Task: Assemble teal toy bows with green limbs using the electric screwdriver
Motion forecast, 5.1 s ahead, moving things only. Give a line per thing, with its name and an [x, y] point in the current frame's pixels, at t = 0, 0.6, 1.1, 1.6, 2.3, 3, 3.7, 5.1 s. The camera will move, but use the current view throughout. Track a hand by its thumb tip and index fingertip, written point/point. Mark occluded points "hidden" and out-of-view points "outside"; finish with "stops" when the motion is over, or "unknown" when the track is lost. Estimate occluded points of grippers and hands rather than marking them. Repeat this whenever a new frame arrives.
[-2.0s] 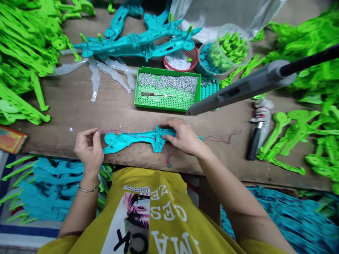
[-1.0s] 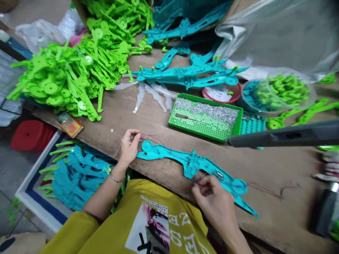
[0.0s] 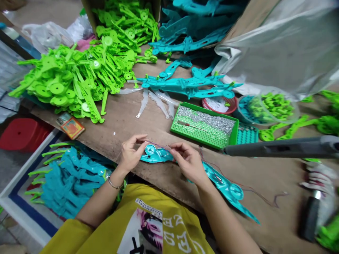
teal toy bow body: [191, 164] [195, 165] [196, 166] [196, 165] [197, 165] [194, 165] [198, 164] [199, 167]
thin red and blue wire: [195, 154] [203, 158] [205, 159] [205, 158] [204, 158] [202, 158] stops
left hand: [148, 143]/[147, 138] [151, 147]/[154, 142] [152, 148]/[150, 140] [155, 152]/[156, 146] [161, 153]/[158, 150] [155, 155]/[156, 142] [102, 116]/[94, 111] [134, 139]/[131, 141]
right hand: [170, 150]/[169, 149] [170, 152]/[170, 150] [170, 154]/[169, 154] [167, 153]/[164, 150] [170, 155]/[168, 155] [157, 151]/[159, 154] [164, 149]/[165, 150] [166, 151]/[167, 152]

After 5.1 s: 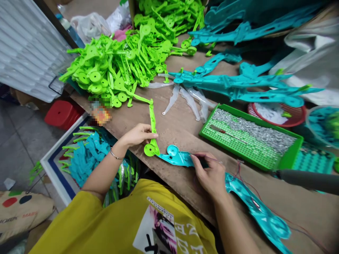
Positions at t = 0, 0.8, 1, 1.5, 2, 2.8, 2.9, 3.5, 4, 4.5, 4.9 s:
green bow limb with round hub: [153, 128] [152, 127] [160, 120] [180, 113] stops
green bow limb with round hub: [132, 95] [132, 95] [132, 95] [140, 98] [156, 135] [158, 137] [158, 138] [157, 143] [160, 141] stops
left hand: [158, 136]/[154, 137] [158, 129]/[156, 126] [163, 124]/[164, 119] [141, 102]/[144, 101] [160, 120]/[156, 122] [156, 122]/[152, 123] [157, 123]/[153, 125] [155, 131]/[149, 130] [159, 129]/[154, 127] [157, 130]/[154, 127] [159, 129]/[157, 125]

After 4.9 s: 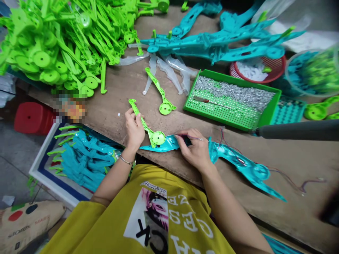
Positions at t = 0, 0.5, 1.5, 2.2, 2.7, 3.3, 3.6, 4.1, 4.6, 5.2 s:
teal toy bow body: [213, 150] [214, 150] [211, 147] [206, 152] [209, 148] [208, 148] [207, 148] [207, 151] stops
thin red and blue wire: [222, 137] [222, 136] [215, 135] [189, 132] [216, 139] [210, 136] stops
left hand: [140, 113]/[137, 109] [135, 119]/[141, 113] [158, 153]/[156, 145] [156, 151]/[157, 145] [158, 152]/[159, 146] [157, 153]/[157, 146] [158, 153]/[158, 146] [142, 128]/[136, 118] [149, 129]/[145, 122] [151, 130]/[145, 122]
right hand: [177, 136]/[177, 137] [177, 136]/[177, 137] [156, 127]/[158, 130] [179, 127]/[187, 131] [145, 121]/[152, 124] [149, 126]/[151, 130] [150, 127]/[151, 131] [149, 128]/[152, 132] [151, 130]/[152, 134] [152, 131]/[150, 133]

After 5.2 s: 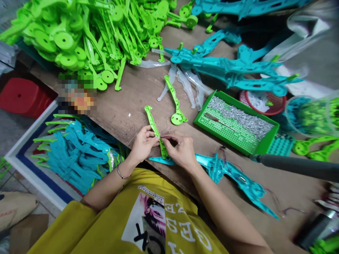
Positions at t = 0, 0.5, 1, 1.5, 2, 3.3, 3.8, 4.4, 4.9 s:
thin red and blue wire: [221, 155] [224, 156] [225, 157] [226, 157] [225, 157] [227, 157] [227, 158] [228, 159] [232, 160]
left hand: [163, 138]/[156, 128] [162, 139]/[157, 130] [163, 138]/[157, 129] [162, 137]/[156, 129] [164, 138]/[157, 129] [164, 140]/[155, 128] [163, 139]/[153, 126] [140, 127]/[134, 117] [172, 165]/[178, 150]
right hand: [163, 138]/[159, 139] [165, 140]/[161, 136] [164, 143]/[159, 141] [163, 144]/[157, 139] [165, 148]/[161, 146] [169, 147]/[168, 150] [171, 154]/[167, 151] [177, 155]/[172, 154] [183, 153]/[180, 154]

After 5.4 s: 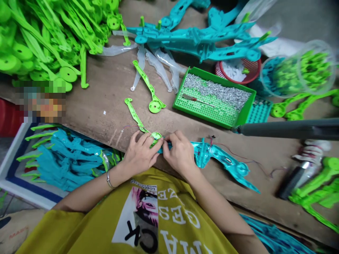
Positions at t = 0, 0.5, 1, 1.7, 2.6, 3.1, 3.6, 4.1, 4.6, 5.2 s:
teal toy bow body: [202, 152] [206, 151] [206, 151] [203, 151] [203, 151] [203, 149] [197, 150] [195, 154] stops
thin red and blue wire: [211, 142] [212, 141] [213, 142] [212, 141] [212, 141] [208, 140] [175, 136] [147, 134] stops
left hand: [156, 153]/[163, 139] [156, 152]/[165, 141] [156, 152]/[167, 141] [156, 152]/[168, 140] [157, 151]/[167, 140] [158, 153]/[165, 140] [161, 155]/[160, 141] [141, 136]/[145, 126] [143, 138]/[143, 127] [145, 140]/[143, 127]
right hand: [166, 140]/[165, 142] [175, 142]/[169, 142] [175, 142]/[171, 145] [191, 145]/[186, 146] [191, 146]/[185, 146] [191, 140]/[184, 139] [133, 123]/[122, 122] [136, 117]/[129, 119] [135, 115]/[130, 120] [134, 111]/[130, 115]

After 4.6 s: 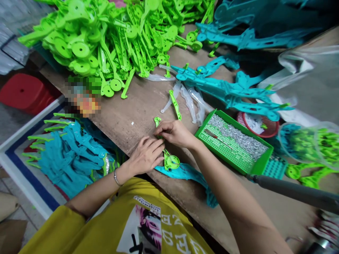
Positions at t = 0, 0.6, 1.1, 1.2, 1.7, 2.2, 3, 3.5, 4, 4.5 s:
right hand: [161, 133]/[155, 136] [161, 129]/[156, 131] [161, 129]/[158, 129] [162, 130]/[159, 130] [161, 130]/[159, 130] [164, 135]/[159, 134] [161, 132]/[156, 131] stops

